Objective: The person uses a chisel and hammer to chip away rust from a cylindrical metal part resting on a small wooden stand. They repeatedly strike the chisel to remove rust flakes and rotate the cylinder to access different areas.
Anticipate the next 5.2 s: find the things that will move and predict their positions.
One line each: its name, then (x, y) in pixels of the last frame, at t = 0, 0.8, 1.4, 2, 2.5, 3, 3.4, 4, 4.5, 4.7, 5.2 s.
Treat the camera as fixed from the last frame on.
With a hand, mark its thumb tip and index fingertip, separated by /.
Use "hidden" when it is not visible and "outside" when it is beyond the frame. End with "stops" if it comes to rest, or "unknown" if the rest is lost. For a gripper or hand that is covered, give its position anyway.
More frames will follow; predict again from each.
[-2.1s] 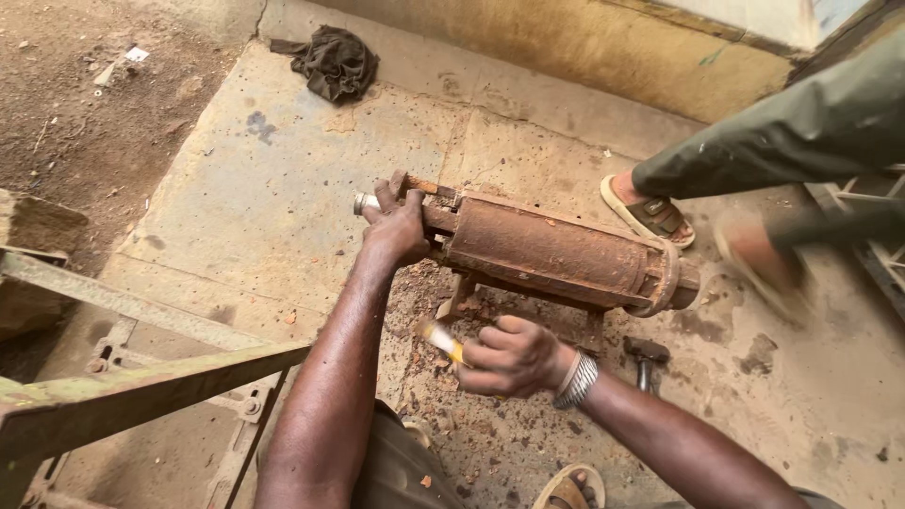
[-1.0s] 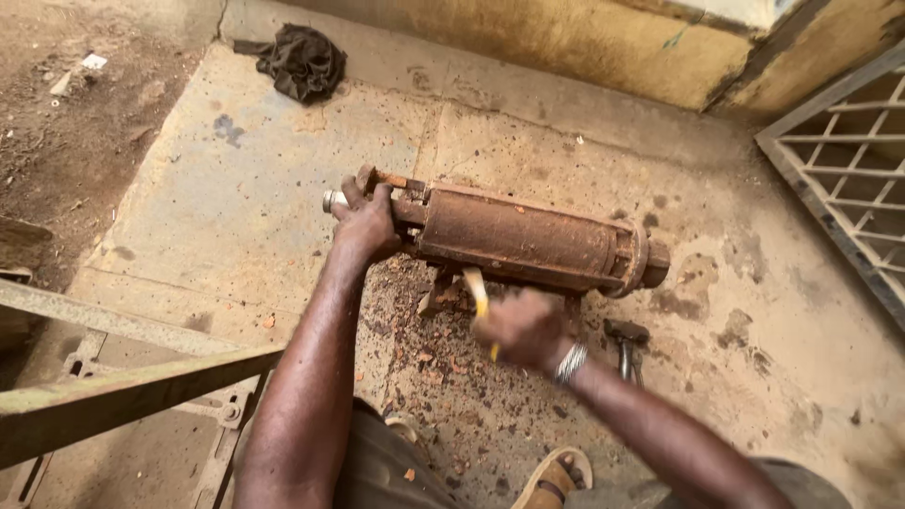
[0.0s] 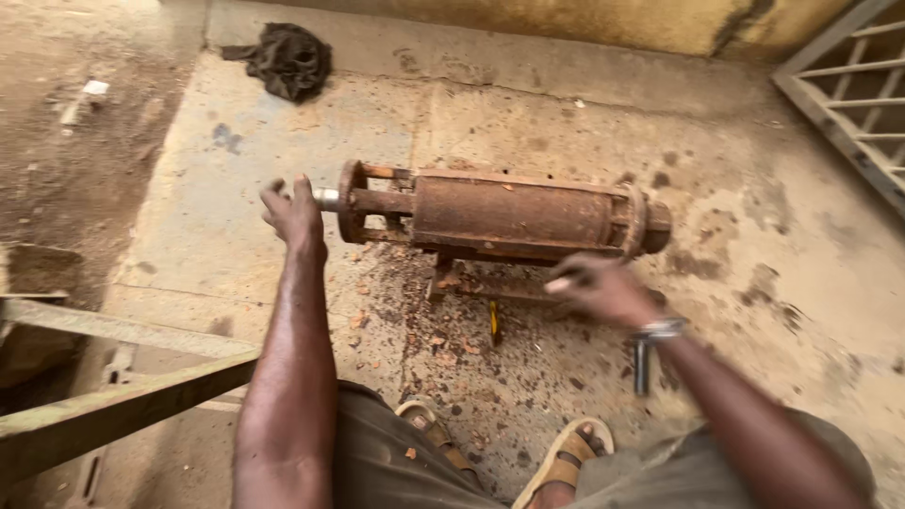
rusty cylindrical metal part: (498, 216) (492, 230) (500, 242) (508, 224) (528, 233) (515, 228) (513, 221) (518, 222) stops
yellow-handled chisel: (493, 317) (493, 317) (493, 317) (493, 317) (467, 272) (467, 369) (514, 290) (492, 185) (492, 181) (482, 173) (485, 171)
left hand: (306, 175)/(283, 179) (308, 192)/(341, 169) (321, 188)/(351, 188) (435, 203)/(379, 165) (449, 209)/(404, 178) (446, 205)/(402, 171) (459, 241)/(412, 178) (452, 234)/(422, 178) (461, 240)/(426, 180) (449, 231)/(429, 175) (463, 234)/(429, 179)
right hand: (564, 294)/(563, 285) (638, 241)/(634, 248) (666, 229)/(667, 234) (516, 390)/(501, 351) (465, 285)/(476, 271) (495, 396)/(488, 386) (510, 317)/(515, 301) (506, 166)/(509, 138) (493, 176)/(519, 145) (486, 176)/(508, 144) (492, 166)/(513, 134)

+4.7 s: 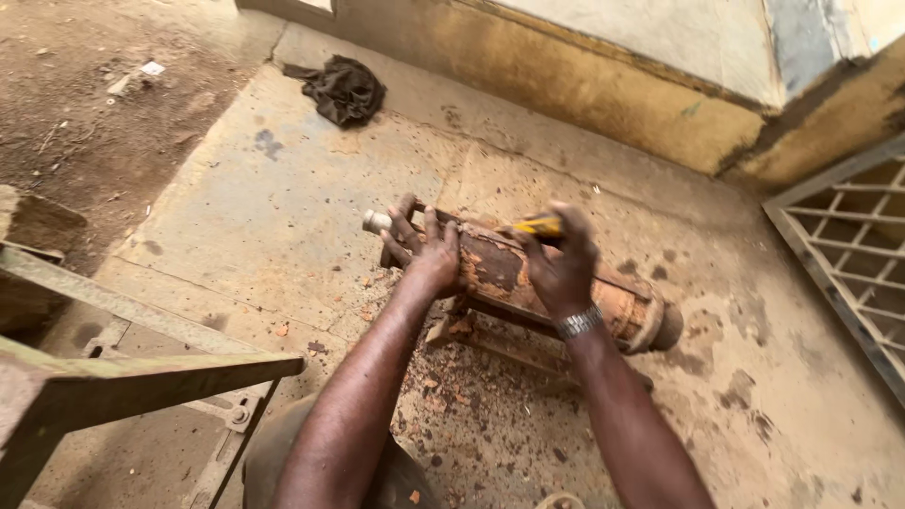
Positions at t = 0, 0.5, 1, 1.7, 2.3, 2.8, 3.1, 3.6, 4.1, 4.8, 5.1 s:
rusty cylindrical metal part: (530, 280) (530, 279) (530, 278) (532, 285) (528, 279) (525, 281) (520, 280) (511, 279) stops
yellow-handled chisel: (533, 228) (531, 226) (526, 228) (508, 231) (524, 235) (564, 250) (566, 255) (547, 261) (552, 255) (558, 253) (559, 257)
left hand: (460, 276)/(452, 221) (473, 282)/(450, 224) (472, 287)/(451, 226) (470, 288)/(448, 225) (469, 280)/(447, 209) (464, 283)/(443, 214) (466, 288)/(439, 213) (456, 288)/(434, 211) (450, 290)/(433, 214) (457, 284)/(435, 209) (445, 288)/(434, 219)
right hand: (516, 233)/(546, 208) (521, 225)/(548, 200) (527, 221)/(550, 203) (512, 232)/(533, 223) (529, 235)/(540, 227) (556, 254)/(571, 246) (560, 256)/(573, 249) (548, 271)/(559, 256) (552, 255)/(568, 246) stops

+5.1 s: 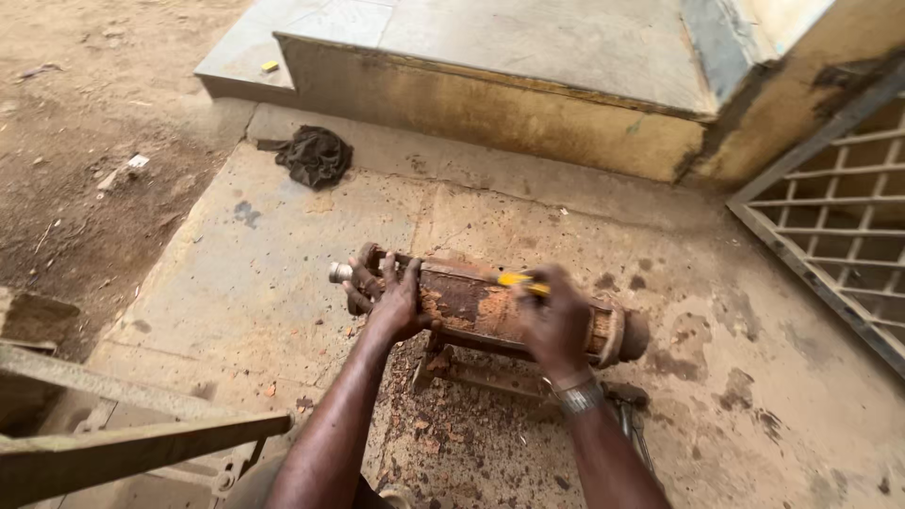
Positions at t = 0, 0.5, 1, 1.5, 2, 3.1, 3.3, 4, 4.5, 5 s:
rusty cylindrical metal part: (493, 307) (501, 308) (502, 307) (499, 308) (497, 307) (510, 308) stops
yellow-handled chisel: (515, 281) (516, 286) (569, 282) (553, 289) (524, 292) (436, 348) (428, 342) (476, 328) (473, 325) (466, 310)
left hand: (432, 326)/(412, 261) (446, 326)/(417, 256) (443, 327)/(418, 261) (441, 328)/(415, 262) (441, 327)/(415, 261) (417, 308)/(419, 261) (422, 314)/(418, 266) (412, 313)/(421, 270) (416, 315)/(422, 273) (405, 302)/(423, 273)
right hand: (522, 282)/(527, 274) (533, 285)/(539, 280) (558, 284)/(569, 276) (547, 291)/(559, 283) (539, 302)/(548, 284) (421, 363)/(431, 352) (416, 355)/(421, 344) (467, 336)/(473, 329) (460, 338)/(476, 325) (469, 313)/(471, 307)

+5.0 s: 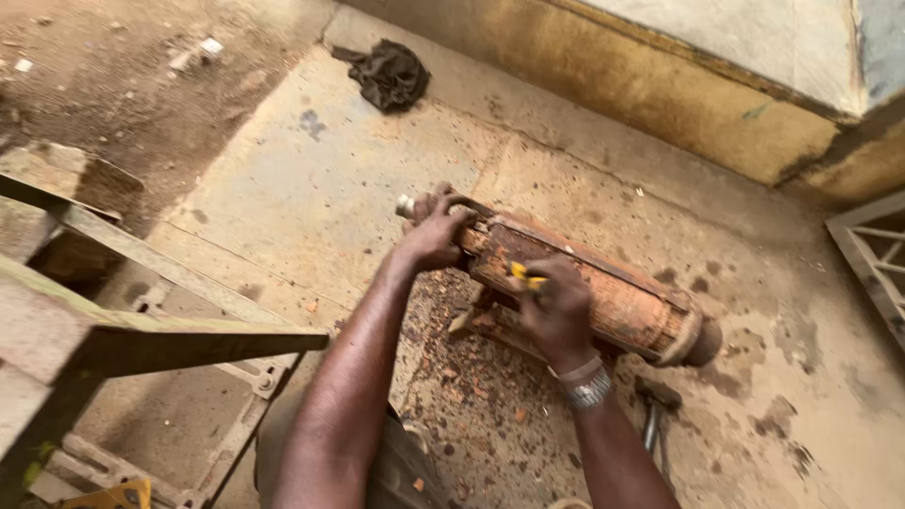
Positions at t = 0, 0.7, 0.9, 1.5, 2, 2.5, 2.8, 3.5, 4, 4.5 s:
yellow-handled chisel: (523, 274) (465, 332) (476, 316) (480, 316) (474, 310) (453, 351) (459, 342) (478, 312) (505, 346) (488, 357)
left hand: (454, 251)/(478, 225) (468, 272)/(476, 228) (466, 265)/(474, 228) (467, 267)/(474, 226) (471, 264)/(479, 227) (458, 262)/(473, 229) (459, 259)/(472, 231) (465, 264)/(468, 228) (453, 256)/(463, 230) (447, 261)/(456, 231)
right hand: (524, 278)/(529, 272) (452, 342)/(461, 340) (456, 337)/(466, 335) (460, 341)/(472, 339) (448, 345)/(462, 344) (443, 347)/(456, 333) (443, 335)/(456, 330) (463, 313)/(470, 306) (493, 357)/(499, 343) (479, 355)/(489, 349)

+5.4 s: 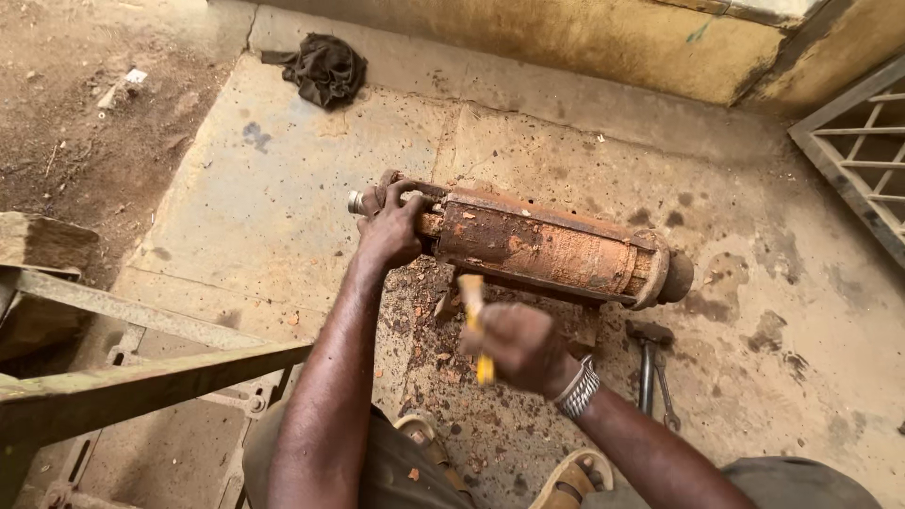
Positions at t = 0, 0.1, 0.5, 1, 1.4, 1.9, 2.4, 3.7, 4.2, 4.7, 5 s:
yellow-handled chisel: (478, 328) (481, 331) (501, 299) (523, 314) (525, 273) (578, 261) (603, 223) (585, 228) (631, 232) (641, 214) (622, 212)
left hand: (418, 246)/(427, 208) (431, 244)/(428, 214) (415, 247)/(426, 206) (425, 240)/(428, 205) (429, 239)/(430, 212) (420, 242)/(427, 208) (432, 245)/(431, 210) (430, 238)/(432, 204) (434, 236)/(432, 203) (431, 243)/(430, 209) (427, 239)/(427, 207)
right hand: (466, 327)/(473, 322) (466, 334)/(472, 328) (480, 329)/(489, 317) (504, 317)/(512, 307) (518, 289)/(520, 282) (555, 254)/(567, 243) (573, 222)/(583, 210) (594, 216)/(598, 216) (618, 215)/(620, 218) (598, 196)/(592, 199) (586, 194)/(576, 204)

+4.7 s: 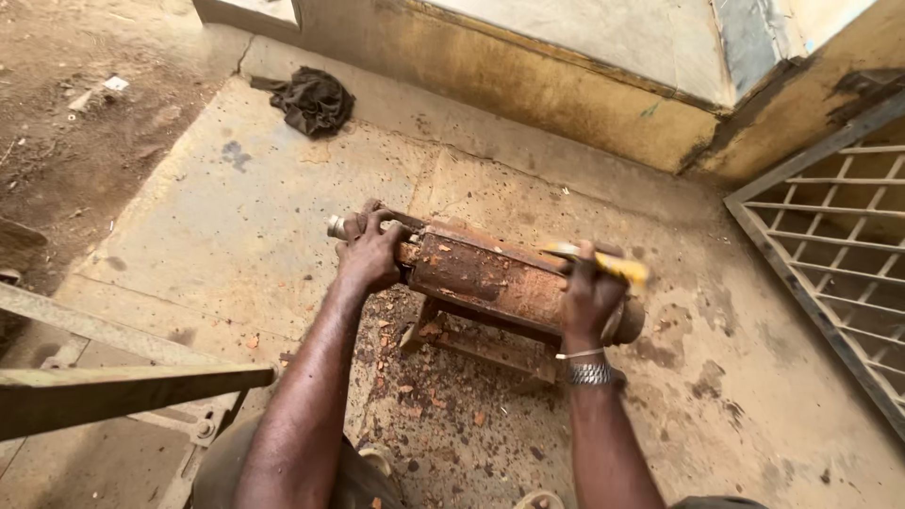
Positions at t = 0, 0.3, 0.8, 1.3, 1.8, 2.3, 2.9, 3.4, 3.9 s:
yellow-handled chisel: (600, 260) (583, 257) (602, 337) (604, 302) (485, 309) (508, 307) (582, 315) (566, 315) (558, 320)
left hand: (401, 275)/(402, 241) (397, 270)/(400, 239) (396, 262)/(400, 239) (510, 416)/(540, 381) (512, 448)/(531, 412) (524, 467)/(539, 427) (473, 439)/(487, 398) (425, 316)/(431, 250) (435, 299)/(447, 266)
right hand: (562, 241)/(556, 243) (551, 239)/(542, 247) (579, 340)/(594, 315) (578, 300)/(569, 300) (469, 310)/(472, 319) (490, 308)/(494, 321) (589, 310)/(583, 309) (558, 295)/(559, 294) (543, 310)/(548, 313)

